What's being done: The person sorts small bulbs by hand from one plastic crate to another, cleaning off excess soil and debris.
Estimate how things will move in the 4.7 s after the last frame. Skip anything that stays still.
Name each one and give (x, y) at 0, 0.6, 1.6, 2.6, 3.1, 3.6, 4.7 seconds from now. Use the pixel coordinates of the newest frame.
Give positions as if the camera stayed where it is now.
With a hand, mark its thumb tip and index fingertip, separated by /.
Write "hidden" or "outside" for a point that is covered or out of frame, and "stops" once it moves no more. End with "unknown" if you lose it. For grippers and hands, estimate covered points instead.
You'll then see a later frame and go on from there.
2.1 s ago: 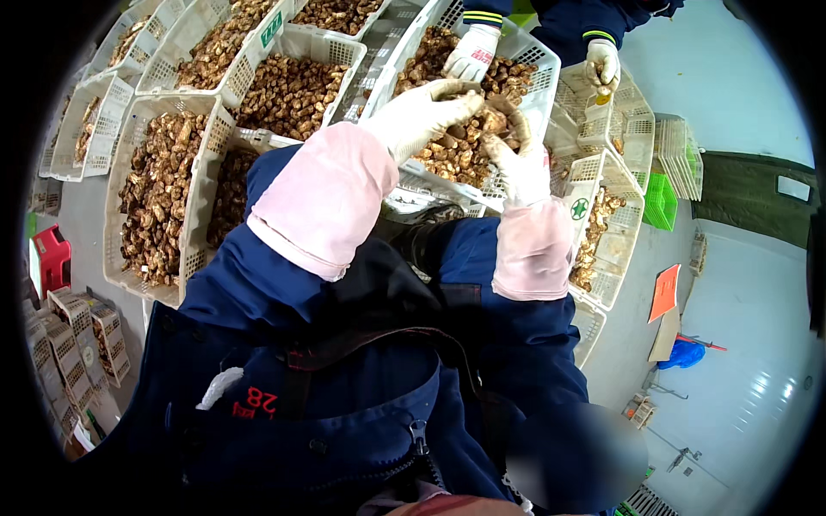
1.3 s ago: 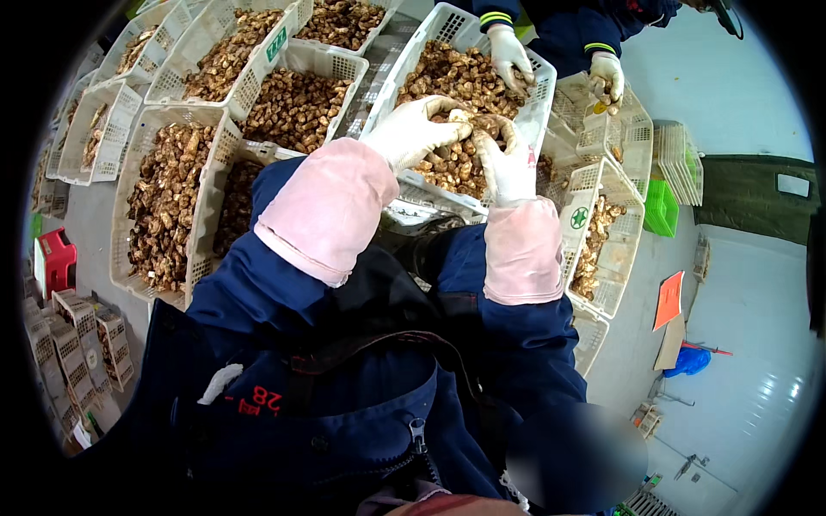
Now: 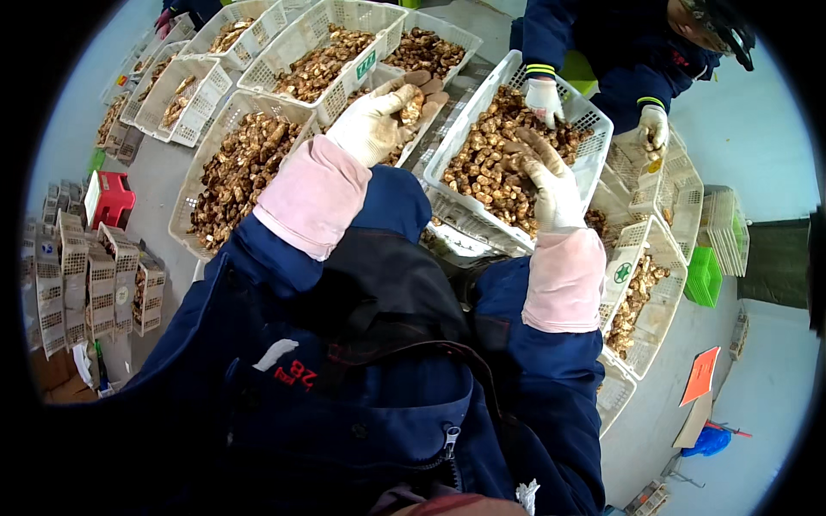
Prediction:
brown soil-covered bulb: (518, 156) (534, 152) (494, 165) hidden hidden hidden hidden
left hand: (408, 88)/(423, 80) (298, 85)/(307, 80) (488, 157)/(497, 145) (252, 185)/(256, 175) (471, 115)/(477, 109) (487, 114)/(494, 113) (487, 113)/(495, 114)
right hand: (524, 161)/(522, 134) (538, 168)/(539, 134) (489, 177)/(503, 133) (525, 192)/(533, 171) (568, 204)/(574, 193) (527, 198)/(538, 190) (565, 177)/(573, 175)

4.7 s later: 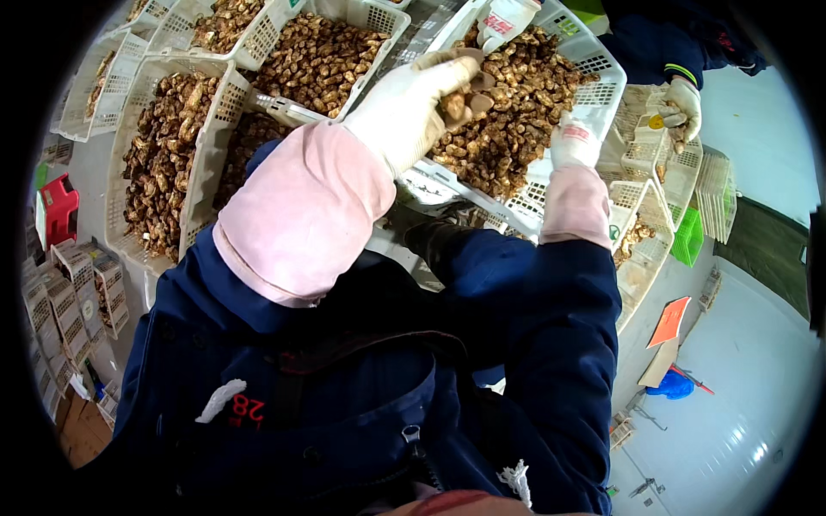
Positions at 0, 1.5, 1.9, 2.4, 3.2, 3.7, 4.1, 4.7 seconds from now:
handful of brown bulbs: (456, 104) (453, 79) (460, 78) (494, 105) (497, 109) (482, 90) (469, 77) (464, 64)
left hand: (471, 63)/(482, 61) (449, 33)/(473, 41) (460, 21)/(486, 21) (504, 81)/(503, 72) (510, 111)/(510, 82) (498, 70)/(492, 47) (473, 47)/(470, 30) (455, 31)/(464, 26)
right hand: (558, 126)/(567, 123) (490, 149)/(483, 129) (512, 126)/(516, 119) (541, 112)/(549, 91) (520, 113)/(530, 93) (513, 151)/(535, 148) (501, 141)/(514, 133) (501, 139)/(507, 123)

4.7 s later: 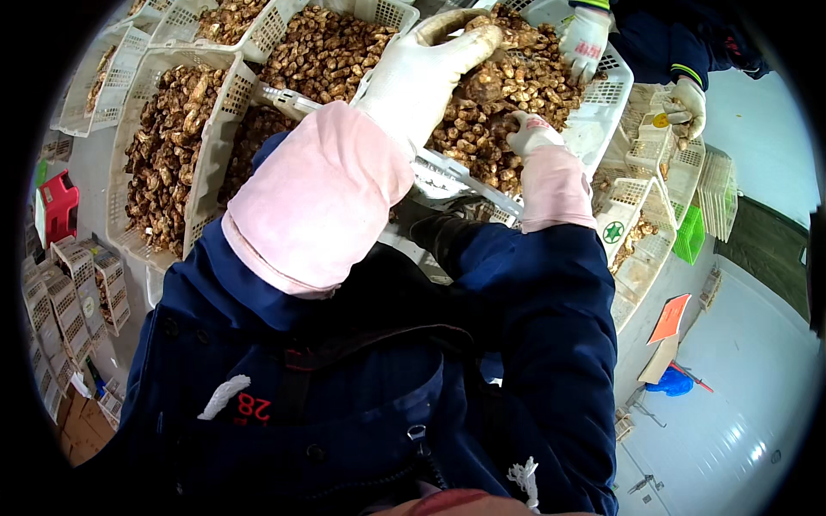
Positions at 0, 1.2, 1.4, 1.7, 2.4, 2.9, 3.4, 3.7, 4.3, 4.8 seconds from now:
handful of brown bulbs: (492, 63) (493, 57) (487, 58) (482, 59) (487, 64) (504, 75) (491, 58) (502, 66) (464, 83) (455, 80)
small reddish-brown bulb: hidden hidden hidden hidden hidden hidden (534, 73) (557, 99) (581, 257) (514, 307)
left hand: (487, 30)/(492, 26) (492, 29)/(488, 20) (488, 28)/(489, 25) (486, 27)/(484, 18) (487, 27)/(478, 16) (502, 44)/(498, 30) (491, 29)/(493, 21) (505, 35)/(492, 16) (473, 47)/(478, 29) (458, 70)/(475, 26)
right hand: (513, 137)/(518, 122) (529, 126)/(539, 117) (523, 125)/(519, 112) (531, 120)/(528, 110) (524, 89)/(531, 86) (561, 103)/(554, 80) (531, 88)/(535, 68) (552, 118)/(560, 87) (571, 266)/(587, 246) (510, 312)/(510, 305)

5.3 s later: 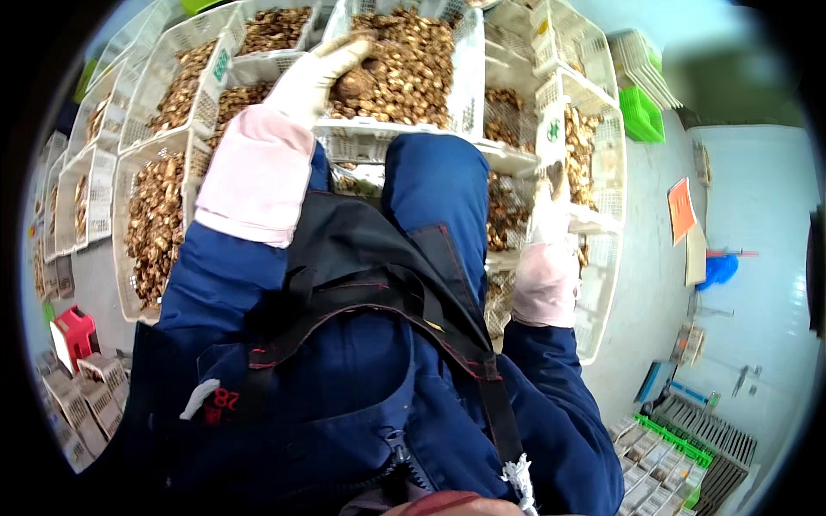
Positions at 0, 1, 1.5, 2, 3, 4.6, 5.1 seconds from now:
handful of brown bulbs: (355, 75) (358, 54) (202, 107) (180, 201) (165, 276) hidden hidden
left hand: (364, 45)/(369, 36) (363, 51)/(355, 46) (188, 91)/(196, 80) (164, 201)/(177, 181) (152, 266)/(148, 262) (152, 247)/(153, 241) (185, 102)/(199, 85)
right hand: (542, 178)/(559, 163) (384, 57)/(387, 37) (387, 54)/(399, 28) (377, 65)/(380, 41) (383, 66)/(387, 44) (388, 74)/(391, 55) (403, 80)/(403, 67)

